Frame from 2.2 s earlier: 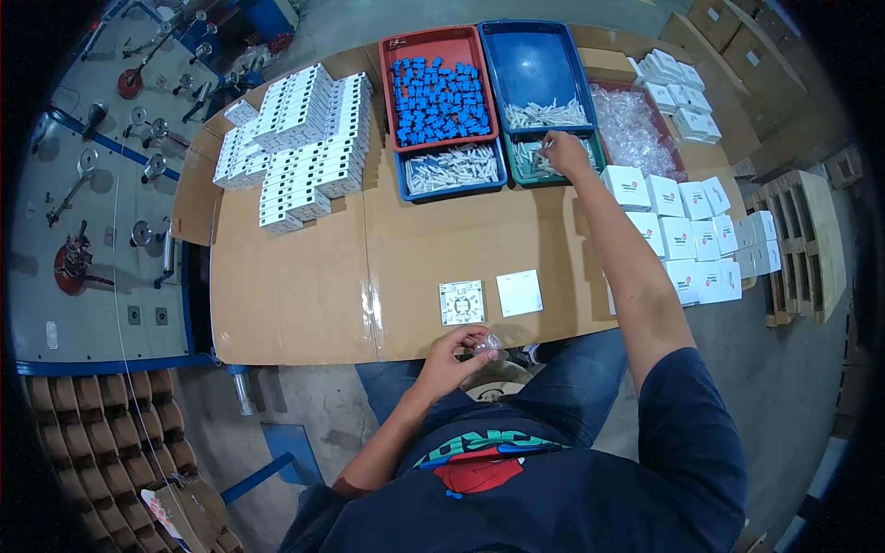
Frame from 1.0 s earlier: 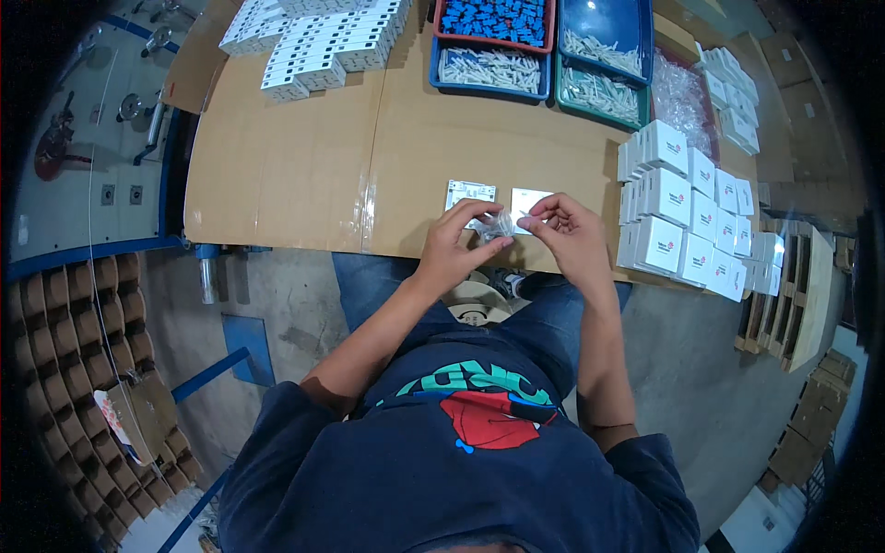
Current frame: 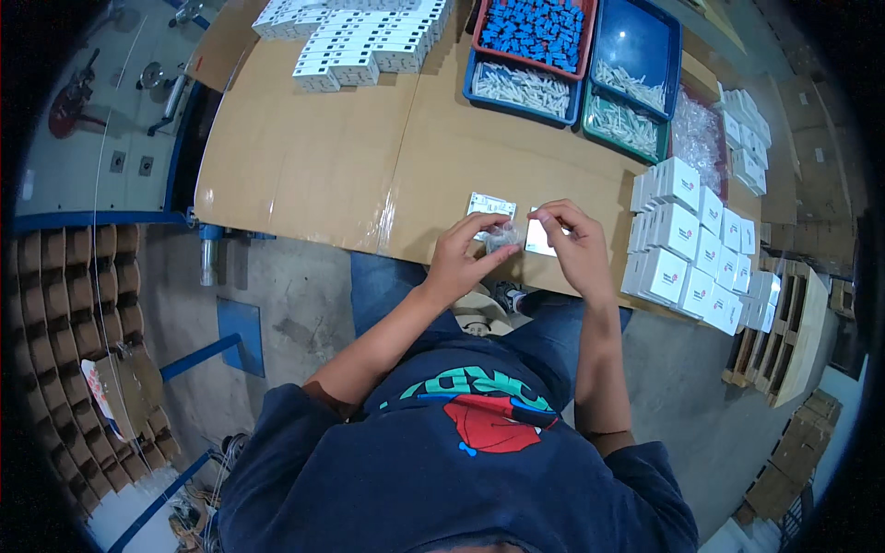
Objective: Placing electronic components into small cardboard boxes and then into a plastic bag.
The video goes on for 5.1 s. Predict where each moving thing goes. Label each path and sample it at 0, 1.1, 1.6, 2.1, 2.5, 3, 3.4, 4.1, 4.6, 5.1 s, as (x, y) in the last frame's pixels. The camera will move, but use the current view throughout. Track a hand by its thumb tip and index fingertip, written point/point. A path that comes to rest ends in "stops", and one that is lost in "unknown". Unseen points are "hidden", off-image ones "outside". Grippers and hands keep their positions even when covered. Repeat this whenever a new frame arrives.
small clear plastic bag: (501, 238) (489, 225) (486, 222) (498, 220) (504, 230) (511, 237) (517, 225) (510, 223) (510, 231) (514, 230)
small white plastic piece: hidden hidden (549, 103) (526, 205) (505, 220) hidden hidden hidden hidden hidden
left hand: (512, 251)/(506, 221) (496, 240)/(493, 212) (493, 232)/(487, 204) (508, 233)/(500, 205) (517, 241)/(508, 212) (505, 218)/(518, 221) (509, 226)/(517, 219) (524, 228)/(517, 179) (527, 244)/(526, 210) (526, 245)/(526, 218)
right hand: (539, 217)/(534, 214) (526, 103)/(528, 96) (543, 102)/(548, 98) (529, 204)/(531, 198) (525, 221)/(517, 223) (523, 241)/(522, 228) (541, 221)/(539, 220) (541, 214)/(532, 213) (538, 232)/(530, 229) (544, 228)/(538, 226)

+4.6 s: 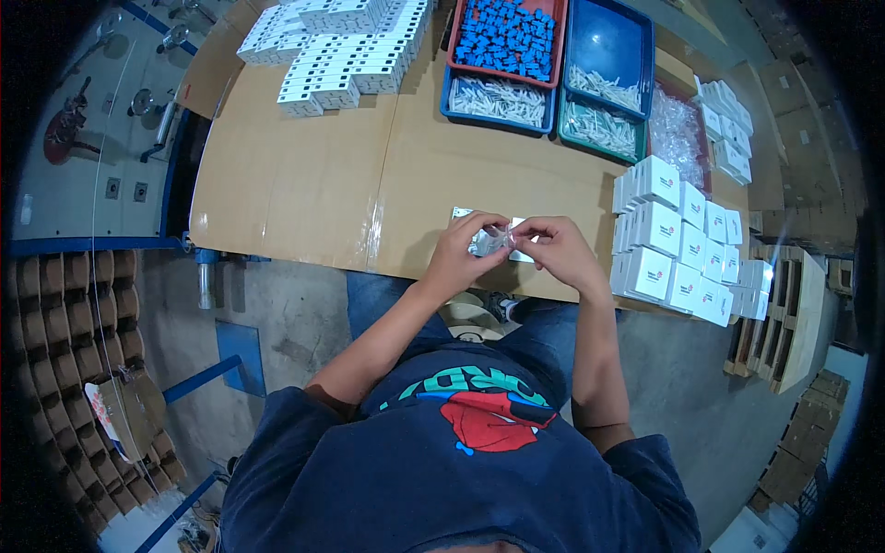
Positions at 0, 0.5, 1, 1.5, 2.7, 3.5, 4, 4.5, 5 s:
small clear plastic bag: (491, 242) (495, 240) (482, 243) (477, 246) (480, 243) (475, 225) (492, 237) (501, 237) (485, 225)
small white plastic piece: hidden hidden hidden hidden hidden (628, 103) (517, 228) (512, 230) hidden
left hand: (508, 253)/(505, 220) (507, 254)/(506, 228) (492, 255)/(491, 231) (486, 258)/(485, 235) (487, 257)/(483, 231) (490, 233)/(483, 208) (506, 248)/(500, 219) (498, 235)/(507, 223) (462, 203)/(506, 207)
right hand: (518, 240)/(511, 239) (524, 237)/(518, 234) (598, 119)/(598, 114) (577, 83)/(575, 78) (590, 88)/(593, 85) (621, 105)/(621, 101) (525, 232)/(525, 225) (522, 235)/(514, 227) (542, 223)/(538, 218)

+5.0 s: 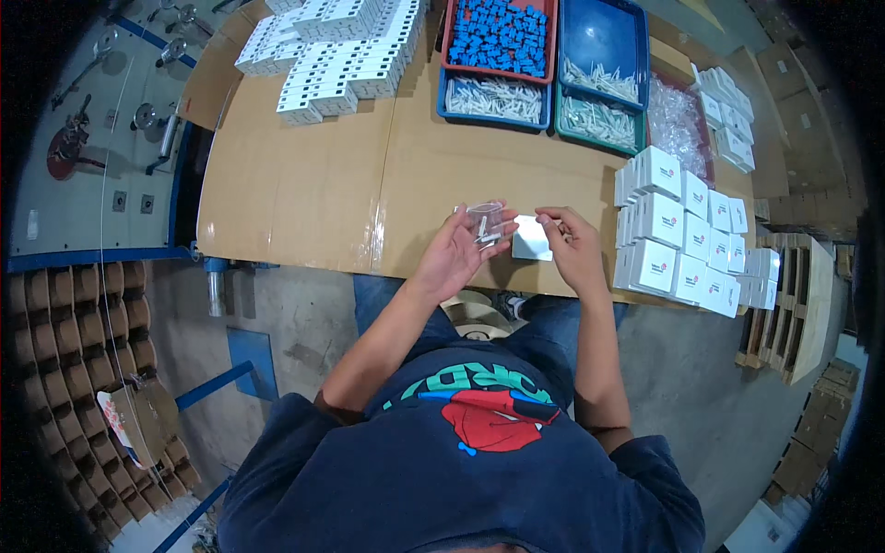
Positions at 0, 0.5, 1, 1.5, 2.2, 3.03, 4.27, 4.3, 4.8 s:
small white plastic piece: hidden hidden hidden hidden (563, 165) (506, 224) hidden hidden hidden
left hand: (461, 203)/(506, 205) (463, 201)/(508, 210) (475, 210)/(512, 220) (480, 206)/(511, 214) (486, 201)/(516, 209) (478, 209)/(515, 225) (482, 228)/(500, 236) (481, 228)/(498, 235) (471, 225)/(491, 234)
right hand: (543, 219)/(539, 215) (558, 203)/(557, 199) (583, 120)/(578, 114) (580, 121)/(583, 114) (563, 163)/(565, 162) (513, 233)/(511, 226) (519, 228)/(514, 219) (528, 213)/(522, 205) (621, 116)/(619, 117)

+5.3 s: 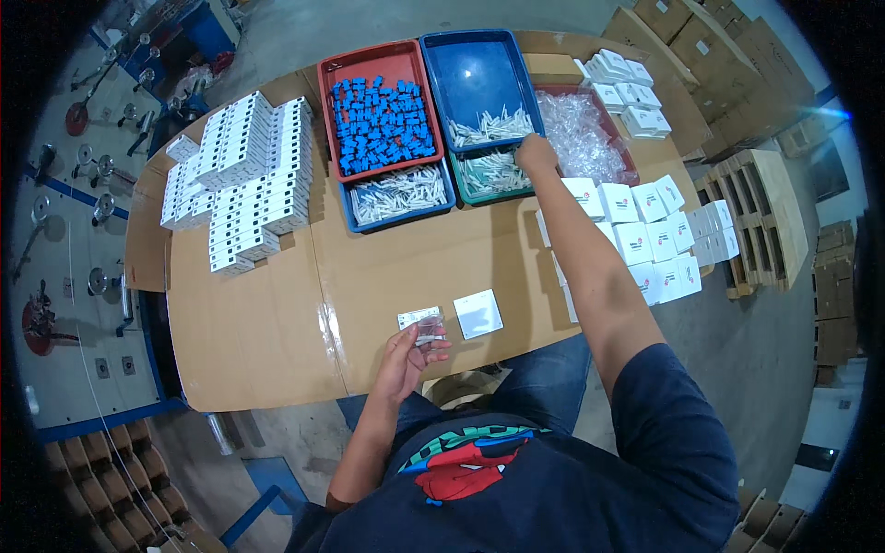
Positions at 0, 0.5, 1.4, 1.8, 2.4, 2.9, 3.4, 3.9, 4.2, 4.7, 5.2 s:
small clear plastic bag: (430, 330) (435, 325) (436, 328) (436, 330) (445, 328) (454, 331) (458, 346) (466, 375) (466, 384) (463, 387) (458, 385)
small white plastic piece: hidden (513, 194) (442, 303) (438, 320) hidden hidden hidden hidden hidden hidden hidden
left hand: (410, 325)/(434, 321) (411, 322)/(438, 315) (415, 326)/(443, 321) (415, 324)/(443, 320) (438, 330)/(448, 322) (440, 337)/(446, 328) (445, 351)/(451, 339) (448, 381)/(448, 361) (450, 387)/(451, 369) (447, 386)/(451, 370) (443, 383)/(449, 368)
right hand: (523, 149)/(526, 147) (507, 186)/(506, 172) (444, 308)/(446, 295) (443, 319)/(440, 314) (457, 322)/(457, 317) (465, 329)/(466, 321) (472, 337)/(465, 312) (482, 368)/(477, 357) (483, 372)/(479, 364) (474, 377)/(469, 367) (470, 372)/(467, 368)

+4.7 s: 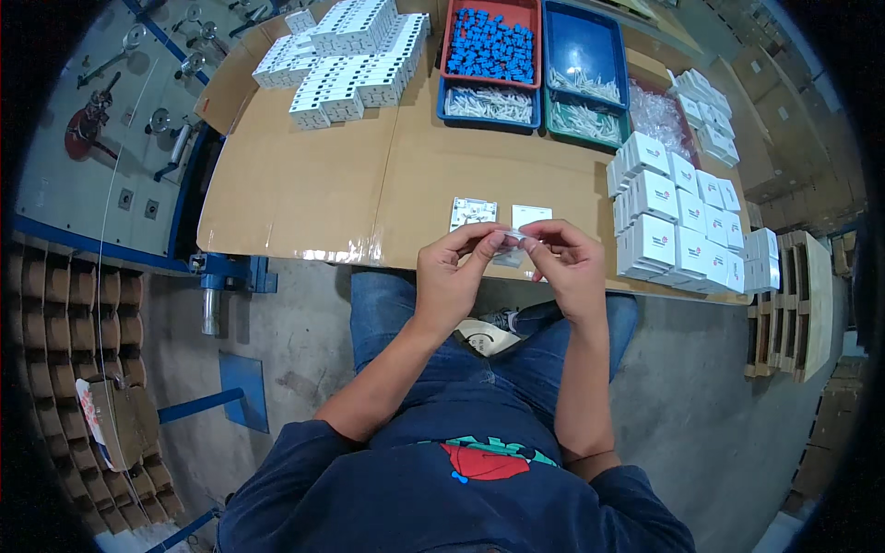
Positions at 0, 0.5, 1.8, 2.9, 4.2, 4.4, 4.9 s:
small clear plastic bag: (510, 249) (504, 251) (498, 261) (479, 266) (476, 228) stops
left hand: (497, 236)/(504, 226) (490, 239)/(500, 230) (491, 253)/(492, 242) (468, 272)/(467, 252) (466, 230)/(461, 221) (467, 231)/(462, 223) (473, 238)/(474, 224)
right hand: (527, 240)/(524, 229) (521, 240)/(520, 235) (501, 251)/(503, 248) (494, 274)/(485, 261) (489, 228)/(489, 222) (490, 228)/(492, 226) (494, 224)/(499, 224)

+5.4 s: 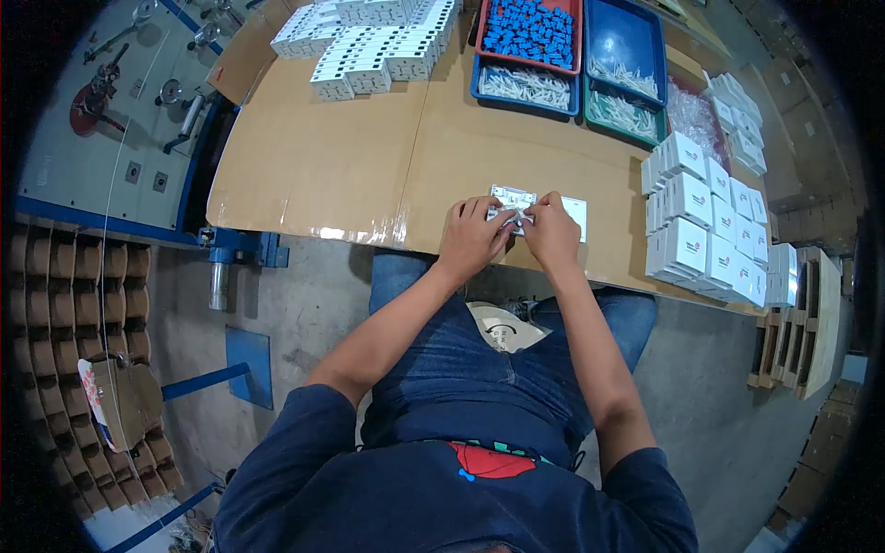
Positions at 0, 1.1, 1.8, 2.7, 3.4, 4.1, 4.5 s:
small clear plastic bag: (513, 218) (510, 214) (508, 211) (495, 230) (507, 239) hidden hidden
white square box base: (512, 210) (512, 210) (512, 210) (495, 227) (507, 236) (498, 241) hidden
white square lid with logo: (568, 218) (568, 218) (565, 211) (581, 217) (571, 217) (515, 245) (515, 246)
left hand: (508, 229)/(510, 213) (513, 233)/(496, 195) (516, 236)/(483, 183) (465, 211)/(502, 196) (475, 214)/(513, 204) (480, 219)/(523, 221) unknown
right hand: (526, 222)/(529, 216) (532, 217)/(533, 209) (562, 227)/(586, 217) (614, 220)/(585, 197) (562, 244)/(567, 201) (506, 279)/(525, 211) (505, 279)/(524, 212)

